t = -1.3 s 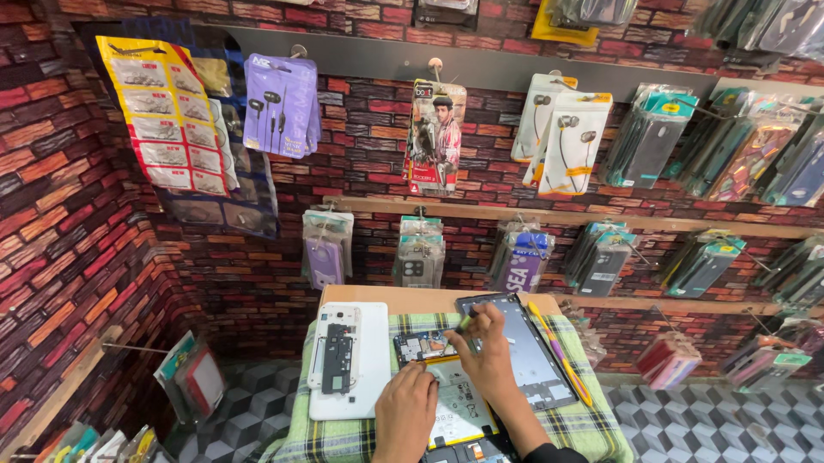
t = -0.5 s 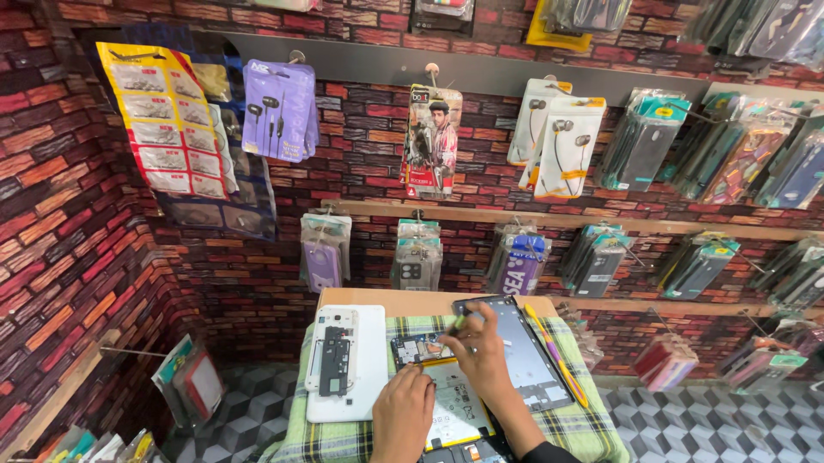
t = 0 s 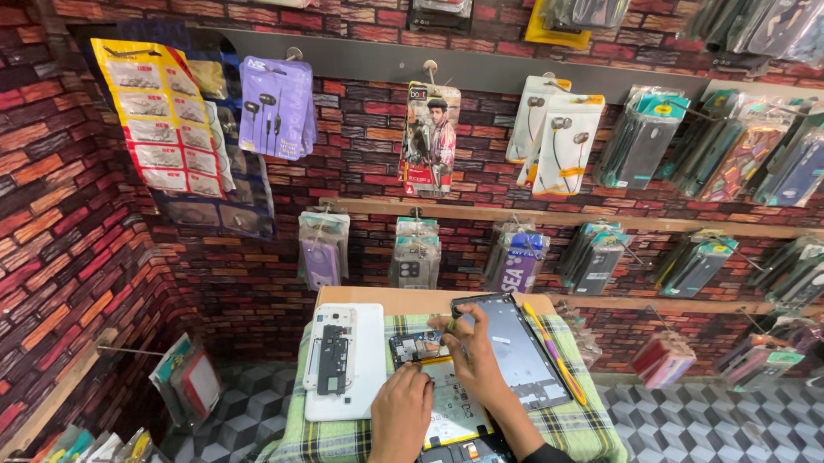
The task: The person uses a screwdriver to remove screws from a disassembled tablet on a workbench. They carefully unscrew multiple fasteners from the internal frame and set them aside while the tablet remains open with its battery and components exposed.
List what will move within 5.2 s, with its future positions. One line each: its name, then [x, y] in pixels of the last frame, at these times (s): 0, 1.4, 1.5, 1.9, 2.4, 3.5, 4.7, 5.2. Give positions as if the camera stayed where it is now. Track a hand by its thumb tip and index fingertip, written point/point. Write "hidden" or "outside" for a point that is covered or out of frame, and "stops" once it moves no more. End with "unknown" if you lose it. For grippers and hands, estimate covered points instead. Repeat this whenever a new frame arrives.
green and black screwdriver: [455, 322] [467, 324] [471, 323] [488, 321] [508, 317] [506, 318] stops
black plastic internal cover: [333, 359] [333, 359] [335, 356] [345, 355] [449, 423] [472, 455] [461, 454] hidden
left hand: [429, 386]/[424, 383] [384, 368]/[378, 358] [360, 368]/[343, 343] [351, 371]/[340, 352] [445, 445]/[440, 400] [458, 462]/[456, 462] [477, 456]/[475, 455] unknown
right hand: [446, 338]/[462, 311] [449, 338]/[480, 307] [455, 336]/[488, 307] [466, 333]/[507, 305] [488, 327]/[534, 305] [485, 327]/[527, 303] stops

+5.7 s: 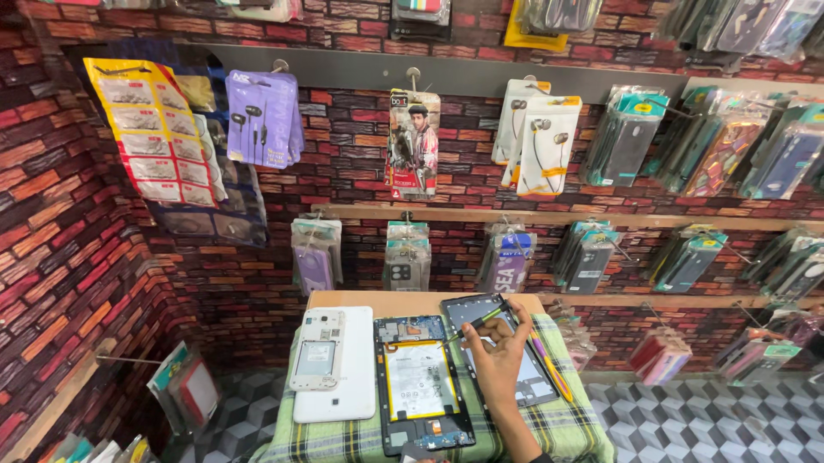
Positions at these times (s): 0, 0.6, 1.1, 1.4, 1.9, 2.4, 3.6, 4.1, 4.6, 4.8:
green and black screwdriver: [487, 316] [483, 317] [491, 324] [518, 372] [484, 415] [478, 428] [500, 454] [529, 416] [524, 360] [517, 357]
right hand: [467, 327]/[508, 300] [463, 330]/[503, 300] [475, 336]/[512, 305] [506, 388]/[531, 358] [469, 452]/[463, 428] [460, 456]/[459, 431] [470, 446]/[468, 434] [513, 442]/[496, 420] [517, 362]/[553, 335] [517, 362]/[550, 336]

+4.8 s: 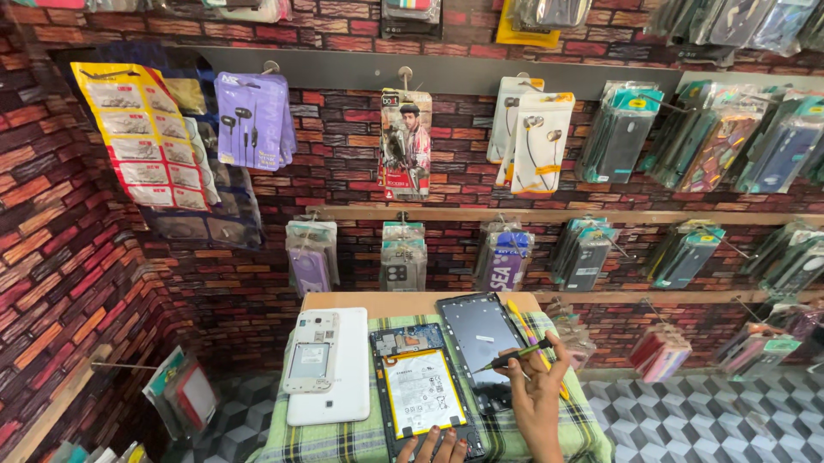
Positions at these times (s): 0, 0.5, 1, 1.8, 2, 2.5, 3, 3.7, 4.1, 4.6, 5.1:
green and black screwdriver: [514, 356] [515, 362] [521, 364] [511, 384] [507, 381] [505, 380] [506, 380] [505, 380] [508, 382] [498, 386] [495, 386]
right hand: [513, 361]/[547, 334] [513, 368]/[547, 346] [515, 369]/[553, 350] [510, 384]/[540, 349] [505, 383]/[536, 348] [501, 383]/[531, 347] [501, 384]/[531, 348] [501, 383]/[532, 348] [504, 383]/[534, 349] [494, 403]/[518, 365] [490, 406]/[511, 370]

